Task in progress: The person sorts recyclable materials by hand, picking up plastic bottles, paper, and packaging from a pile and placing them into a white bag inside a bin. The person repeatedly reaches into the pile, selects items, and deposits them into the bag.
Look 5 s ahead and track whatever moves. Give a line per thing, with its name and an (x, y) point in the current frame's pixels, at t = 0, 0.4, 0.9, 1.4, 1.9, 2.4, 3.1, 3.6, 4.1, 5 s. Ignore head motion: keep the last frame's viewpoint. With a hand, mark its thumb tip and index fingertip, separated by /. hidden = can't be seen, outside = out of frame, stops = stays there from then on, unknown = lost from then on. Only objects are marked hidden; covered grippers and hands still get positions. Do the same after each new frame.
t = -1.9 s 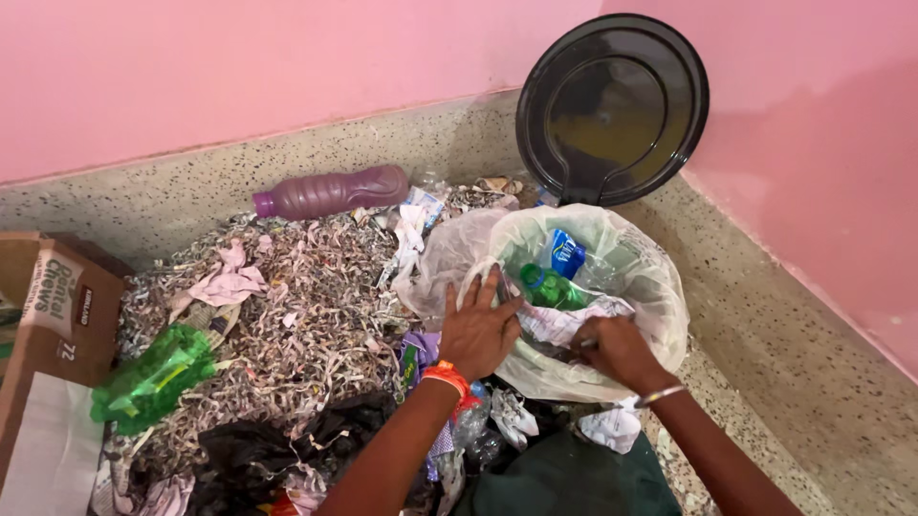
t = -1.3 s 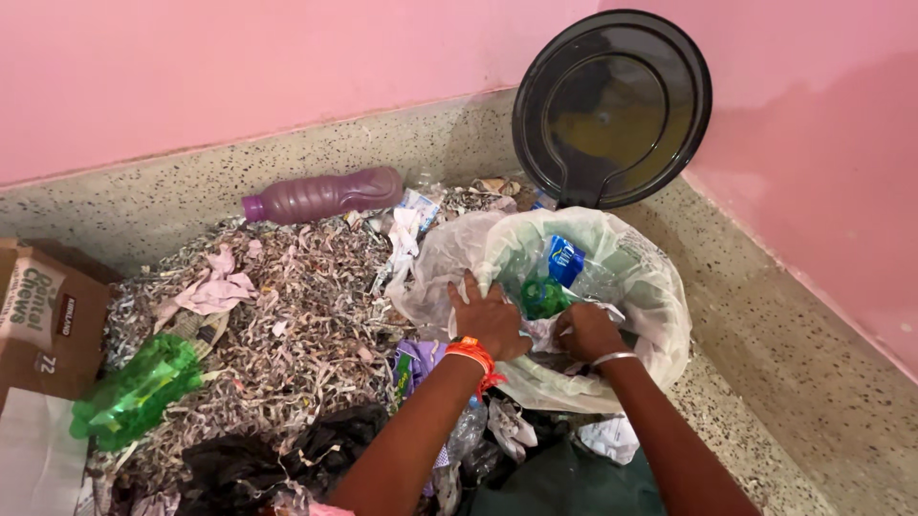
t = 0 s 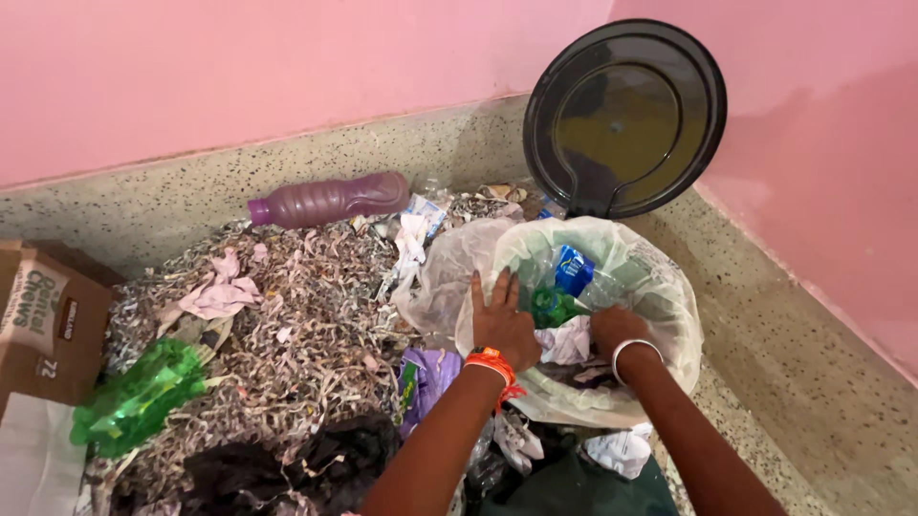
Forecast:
crumpled pinkish printed paper: (567, 341) (562, 346) (562, 346) (562, 346) (564, 343) (580, 332) (573, 336) (590, 329) stops
left hand: (534, 346)/(517, 335) (540, 347)/(518, 327) (545, 347)/(523, 328) (541, 340)/(530, 327) (543, 351)/(538, 344) (549, 353)/(535, 322) (544, 364)/(523, 331) (556, 349)/(531, 337) (547, 338)/(535, 329) (548, 337)/(536, 306)
right hand: (603, 332)/(605, 331) (592, 321)/(590, 302) (549, 311)/(543, 305) (555, 331)/(553, 300) (585, 313)/(586, 312) (585, 355)/(591, 340) (581, 370)/(592, 354) (565, 372)/(569, 355) (600, 322)/(609, 290) (564, 300)/(556, 292)

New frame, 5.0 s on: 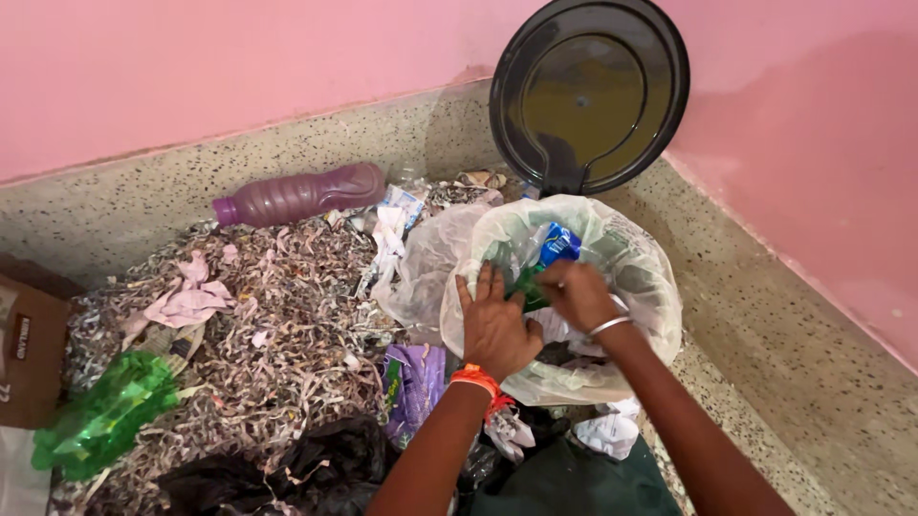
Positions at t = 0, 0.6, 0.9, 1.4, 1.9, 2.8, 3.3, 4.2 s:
right hand: (544, 288)/(536, 280) (525, 262)/(519, 252) (516, 265)/(512, 259) (567, 277)/(565, 276) (575, 284)/(587, 247) (551, 267)/(546, 240) (509, 264)/(511, 260) (519, 254)/(524, 240)

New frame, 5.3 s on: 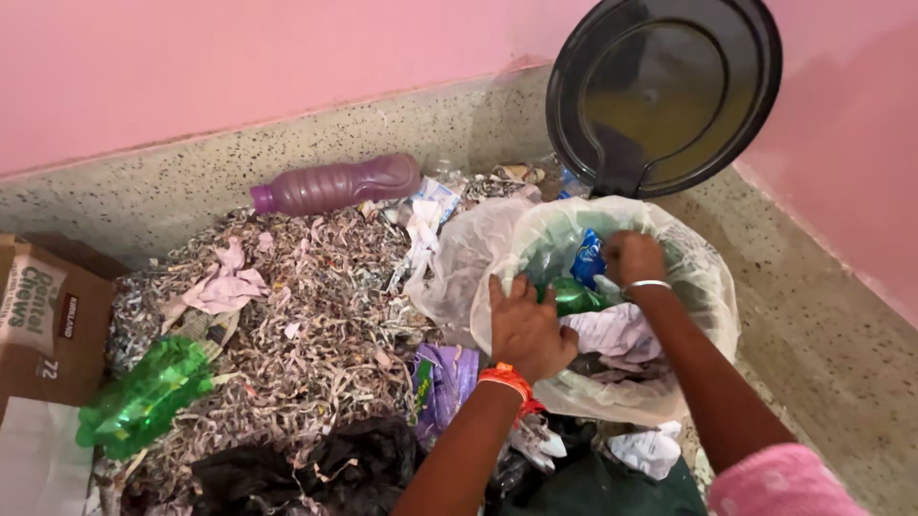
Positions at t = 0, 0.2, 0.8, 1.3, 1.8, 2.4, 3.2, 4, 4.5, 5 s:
crumpled white paper: (645, 450) (645, 450) (645, 450) (647, 419) (625, 432) (463, 393) (364, 357) (542, 314) (533, 280) (535, 287)
clear bottle with blue cap: hidden hidden hidden (504, 457) (504, 457) (505, 454) (467, 369) (662, 272) (618, 269) (601, 271)
purple plastic wrapper: (445, 387) (445, 387) (445, 387) (445, 387) (445, 387) (445, 387) (424, 379) (439, 371) stops
left hand: (569, 335)/(544, 289) (566, 335)/(544, 289) (580, 332)/(566, 273) (611, 447)/(635, 388) (519, 466)/(526, 419) (470, 406)/(460, 368) (342, 366)/(326, 343) (525, 324)/(525, 291) (565, 326)/(557, 309) (571, 335)/(557, 321)
right hand: (611, 262)/(607, 256) (643, 276)/(631, 255) (653, 329)/(653, 293) (676, 418)/(677, 394) (647, 431)/(642, 411) (515, 407)/(510, 368) (500, 388)/(530, 329) (669, 297)/(707, 225) (646, 296)/(621, 235) (636, 285)/(613, 244)

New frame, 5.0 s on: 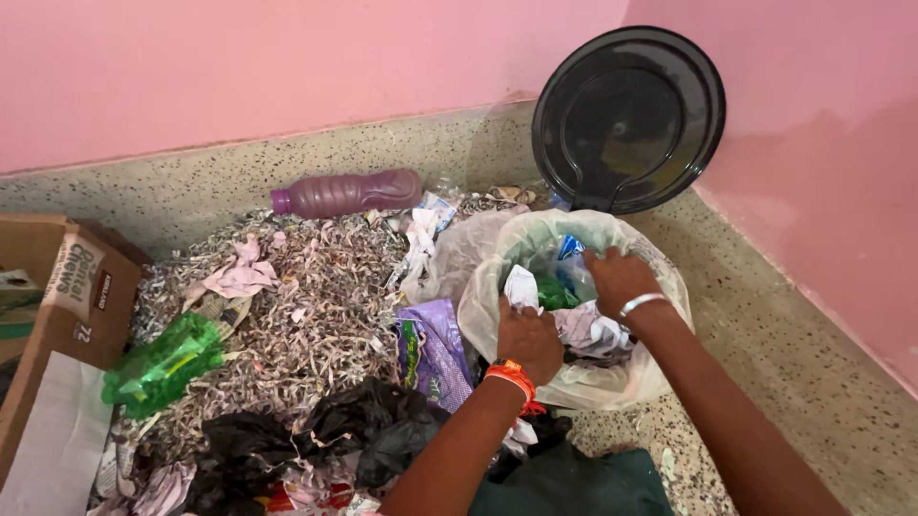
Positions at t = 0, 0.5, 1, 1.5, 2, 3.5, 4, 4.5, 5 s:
crumpled white paper: (521, 290) (527, 296) (524, 298) (528, 299) (526, 312) (557, 337) (557, 337) (557, 337) hidden
clear bottle with blue cap: (577, 272) (576, 268) (572, 265) (560, 261) (540, 264) (555, 264) (583, 271) (575, 268) (565, 265)
left hand: (551, 333)/(540, 322) (555, 353)/(544, 352) (556, 356)/(540, 352) (564, 357)/(542, 348) (567, 363)/(552, 349) (546, 297)/(553, 273) (547, 299)/(550, 275) (537, 312)/(548, 274) (540, 311)/(548, 273)
right hand: (609, 291)/(591, 255) (604, 288)/(589, 256) (586, 279)/(586, 247) (574, 276)/(585, 244) (559, 264)/(559, 256) (576, 287)/(564, 264) (605, 298)/(597, 273) (588, 293)/(595, 291) (579, 288)/(583, 288)

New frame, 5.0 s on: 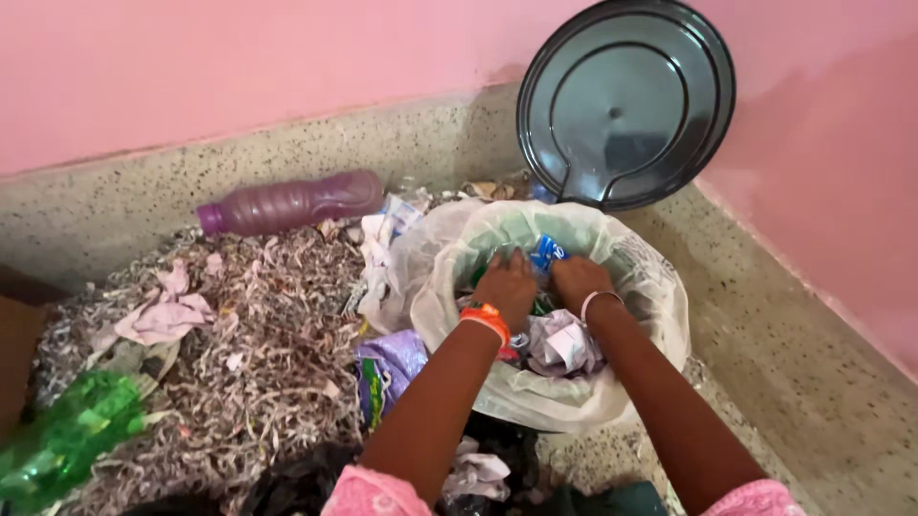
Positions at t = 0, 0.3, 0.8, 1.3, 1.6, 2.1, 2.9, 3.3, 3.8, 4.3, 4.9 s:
clear bottle with blue cap: (536, 268) (542, 280) (566, 275) stops
crushed green bottle: (541, 302) (541, 302) (539, 300) (540, 299) (539, 300) (541, 298) (539, 289) (527, 301) (527, 301) (527, 301) (483, 299)
clear bottle with blue label: (549, 254) (553, 255) (551, 274) stops
left hand: (515, 312)/(522, 268) (515, 300)/(522, 262) (509, 296)/(517, 260) (510, 311)/(519, 257) (511, 306)/(522, 257) (516, 306)/(527, 253) (527, 334)/(520, 281) (517, 353)/(504, 323) (519, 369)/(511, 328) (520, 355)/(514, 315) (479, 344)/(464, 263)
right hand: (558, 280)/(562, 279) (551, 285)/(562, 285) (561, 352)/(561, 328) (583, 327)/(581, 325) (575, 326)/(580, 322) (557, 328)/(558, 323) (546, 331)/(545, 327) (551, 353)/(548, 346) (588, 362)/(594, 343) (576, 348)/(575, 337) (503, 299)/(486, 287)

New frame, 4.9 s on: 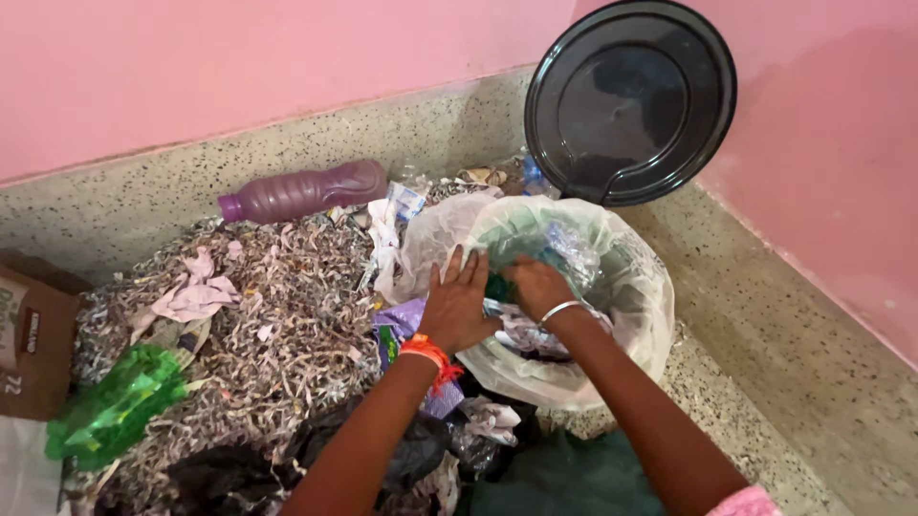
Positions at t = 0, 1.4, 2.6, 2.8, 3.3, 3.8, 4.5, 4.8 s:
black lidded bin with white liner: (554, 301) (567, 302) (559, 306) (571, 321) (575, 325) (574, 316) stops
clear bottle with blue cap: (571, 255) (586, 266) (581, 219) (548, 227) (546, 234) (544, 239) (555, 237) (539, 239)
crushed green bottle: (501, 285) (560, 293) stops
left hand: (499, 325)/(482, 251) (514, 327)/(494, 266) (544, 317)/(527, 270) (533, 318)/(541, 281) (533, 316)/(543, 287) (542, 278)/(515, 259) (517, 260)/(513, 246) (510, 252)/(506, 238)
right hand: (518, 285)/(502, 274) (593, 267)/(597, 219) (603, 235)/(587, 204) (580, 229)/(543, 214) (572, 220)/(537, 214) (548, 219)/(526, 217) (568, 253)/(567, 232) (555, 229)/(558, 211)

